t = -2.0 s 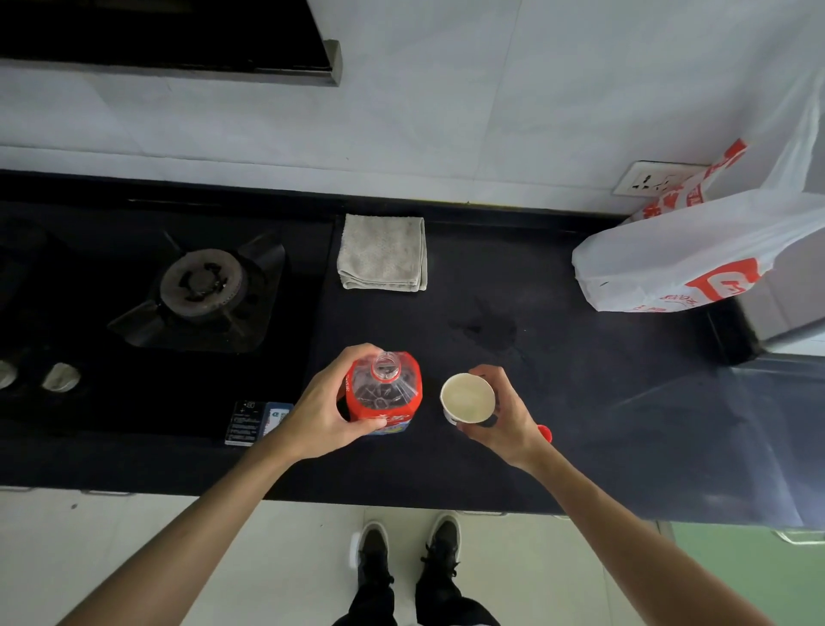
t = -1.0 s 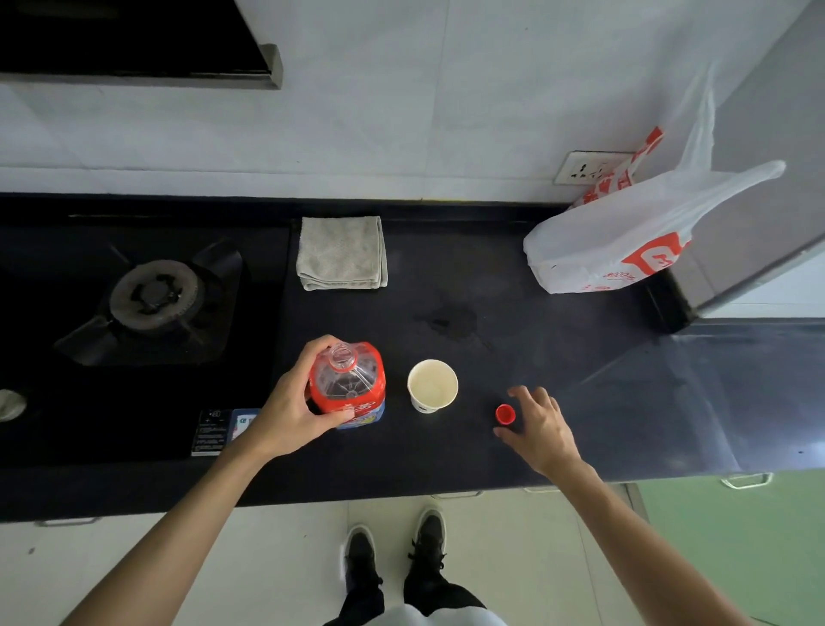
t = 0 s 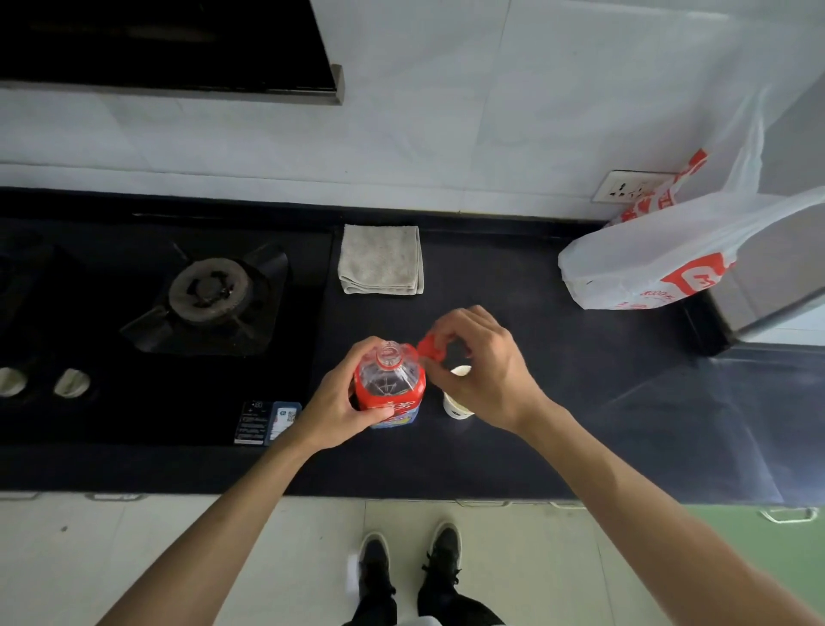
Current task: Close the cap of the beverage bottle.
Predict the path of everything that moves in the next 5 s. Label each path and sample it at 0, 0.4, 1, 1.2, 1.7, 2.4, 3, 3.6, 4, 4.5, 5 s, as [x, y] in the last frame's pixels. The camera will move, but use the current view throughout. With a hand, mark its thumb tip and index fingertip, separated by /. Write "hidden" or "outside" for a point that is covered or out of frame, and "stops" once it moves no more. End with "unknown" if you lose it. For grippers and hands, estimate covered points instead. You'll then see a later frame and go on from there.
iced tea bottle with red label: [389, 386] [387, 387] [388, 388] [388, 388] [387, 388] [386, 388] [388, 387] [388, 385] [385, 387] [387, 382] [371, 352]
red bottle cap: [431, 347] [390, 347] [382, 361] [384, 357] [383, 349] [383, 350] [381, 354] [379, 357] [381, 351] [392, 350] [377, 302]
left hand: [396, 411]/[389, 341] [392, 410]/[385, 341] [393, 408]/[385, 339] [393, 409]/[385, 341] [392, 409]/[384, 339] [393, 409]/[382, 338] [393, 409]/[382, 338] [396, 408]/[385, 346] [395, 403]/[381, 336] [397, 414]/[375, 340] [368, 406]/[345, 335]
right hand: [423, 360]/[437, 355] [389, 358]/[387, 337] [394, 361]/[369, 354] [395, 357]/[371, 353] [355, 357]/[380, 329] [370, 364]/[376, 330] [379, 356]/[369, 331] [373, 363]/[357, 333] [367, 367]/[398, 338] [393, 408]/[384, 340] [373, 375]/[370, 306]

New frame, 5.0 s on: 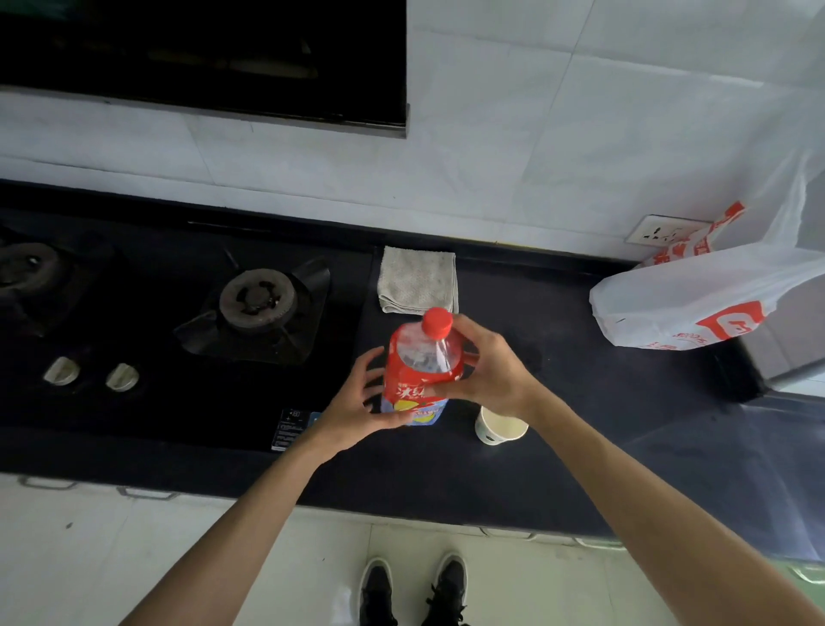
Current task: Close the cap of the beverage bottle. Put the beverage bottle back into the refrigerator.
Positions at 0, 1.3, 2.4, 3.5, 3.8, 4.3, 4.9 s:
iced tea bottle with red label: [421, 370] [209, 220] hidden hidden hidden hidden hidden
left hand: [417, 422]/[391, 352] [8, 293]/[173, 270] unknown
right hand: [425, 392]/[426, 325] [200, 131]/outside unknown

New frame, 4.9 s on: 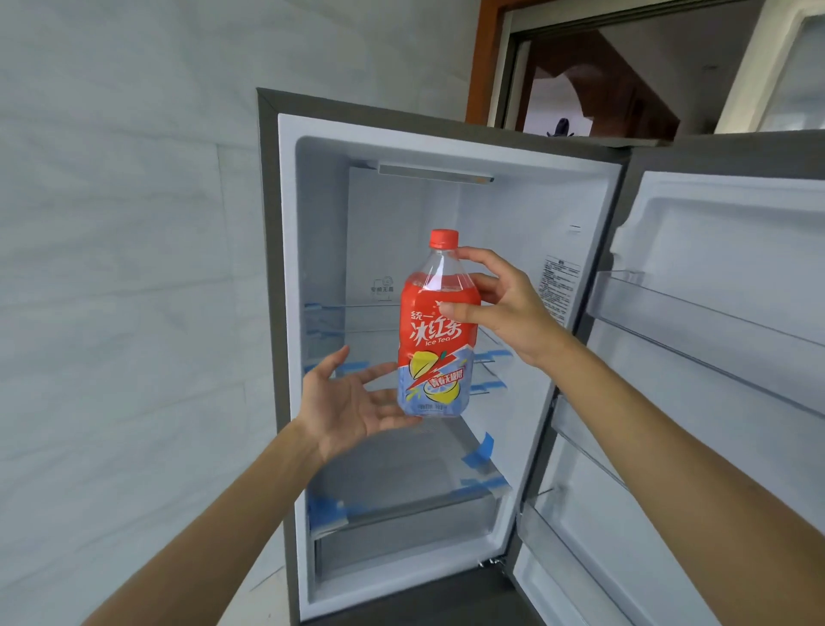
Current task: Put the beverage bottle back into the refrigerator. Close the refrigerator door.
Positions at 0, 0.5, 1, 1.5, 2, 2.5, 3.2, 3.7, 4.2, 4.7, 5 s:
iced tea bottle with red label: [437, 334] [405, 307] [395, 287] [385, 292] [381, 294] stops
red bottle cap: [443, 239] [408, 231] [397, 227] [385, 238] [382, 244] stops
left hand: [359, 348]/[402, 369] [340, 331]/[373, 342] [334, 317]/[358, 323] [337, 312]/[355, 319] [335, 304]/[350, 309] [339, 300]/[352, 308] [384, 345]/[372, 323] [389, 420]/[379, 380] [407, 475]/[387, 429] [425, 619]/[388, 553] outside/[369, 615]
right hand: [444, 305]/[451, 256] [410, 288]/[415, 247] [396, 275]/[400, 240] [386, 281]/[388, 249] [383, 284]/[383, 255] [378, 285]/[380, 258] [404, 338]/[404, 313] [424, 428]/[427, 382] [460, 481]/[460, 424] [497, 618]/[486, 528] outside/[480, 588]

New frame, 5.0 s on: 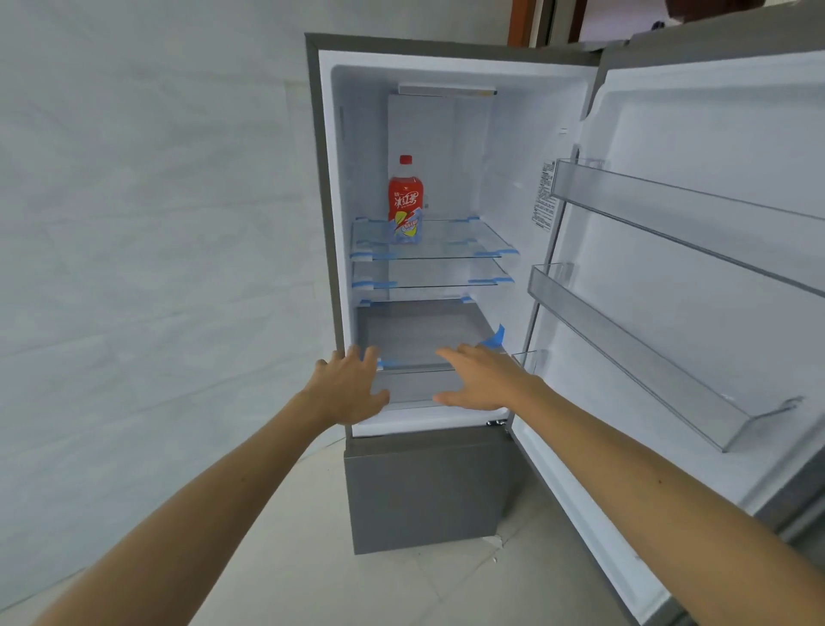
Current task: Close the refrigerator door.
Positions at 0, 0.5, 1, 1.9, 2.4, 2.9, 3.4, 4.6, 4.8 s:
gray upper refrigerator door: [677, 297] [677, 297] [677, 297] [677, 297] [661, 309] [654, 336] [574, 335] [466, 270] [459, 261]
left hand: [388, 390]/[372, 351] [349, 447]/[339, 397] [523, 495]/[514, 431] outside outside outside [729, 362]/[648, 253] [392, 244]/[327, 194] [381, 243]/[320, 192]
right hand: [435, 396]/[441, 353] [404, 449]/[421, 393] [597, 524]/[621, 457] outside outside outside [813, 192]/outside [341, 143]/[363, 62] [325, 144]/[342, 70]

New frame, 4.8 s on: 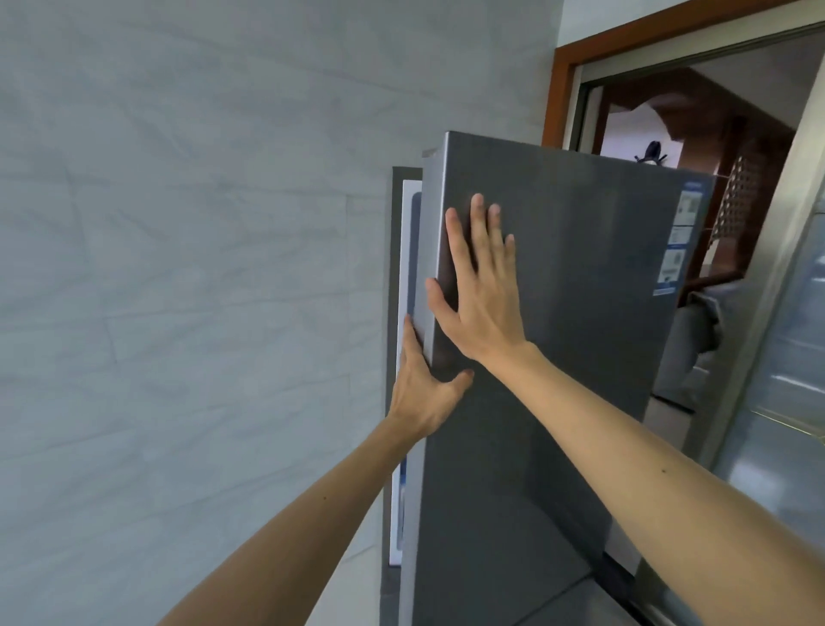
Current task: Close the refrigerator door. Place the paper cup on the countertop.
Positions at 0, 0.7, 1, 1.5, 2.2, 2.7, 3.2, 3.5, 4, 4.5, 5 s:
gray upper refrigerator door: [541, 381] [535, 336] [529, 329] [517, 316] [518, 318] [490, 364] [490, 364] [490, 364] [490, 364] hidden hidden
left hand: [476, 370]/[408, 312] [447, 348]/[390, 292] [439, 337]/[385, 286] [432, 324]/[386, 277] [420, 342]/[390, 292] [396, 406]/[381, 342] [443, 512]/[446, 421] outside/[599, 505] unknown
right hand: [429, 273]/[455, 210] [397, 264]/[414, 214] [392, 259]/[408, 214] [388, 254]/[402, 212] [391, 260]/[403, 217] [433, 375]/[437, 328] [513, 528]/[536, 459] outside/[741, 598] unknown

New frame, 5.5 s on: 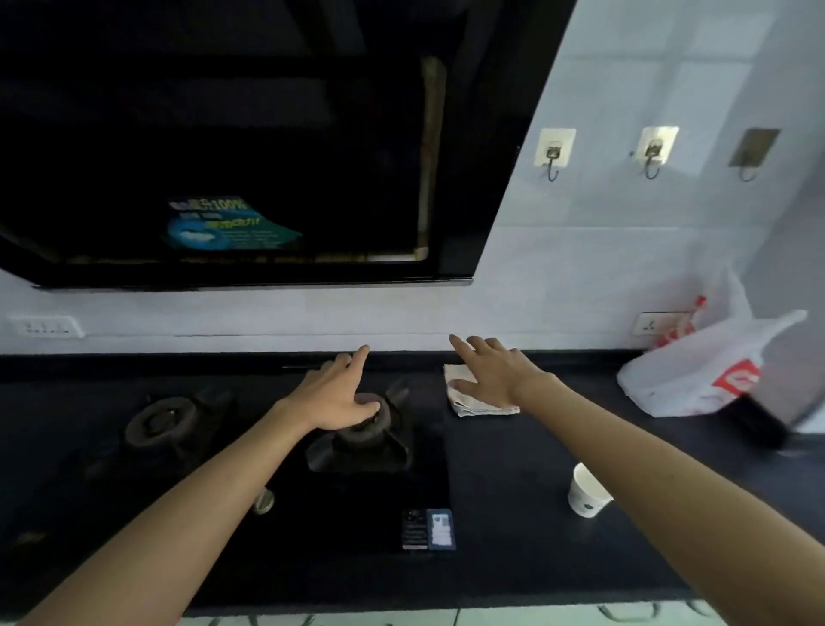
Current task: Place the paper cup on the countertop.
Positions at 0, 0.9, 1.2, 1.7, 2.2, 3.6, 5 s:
white paper cup: [590, 490] [590, 490] [590, 490] [590, 490] [586, 486] [563, 356] outside
left hand: [381, 402]/[369, 341] [557, 437]/[548, 379] [580, 478]/[562, 421] [584, 513]/[558, 460] [582, 524]/[561, 476] [516, 349]/[541, 357] outside
right hand: [451, 379]/[454, 333] [628, 422]/[633, 379] [634, 451]/[635, 410] [611, 520]/[605, 462] [589, 506]/[592, 468] [567, 370]/[570, 329] outside

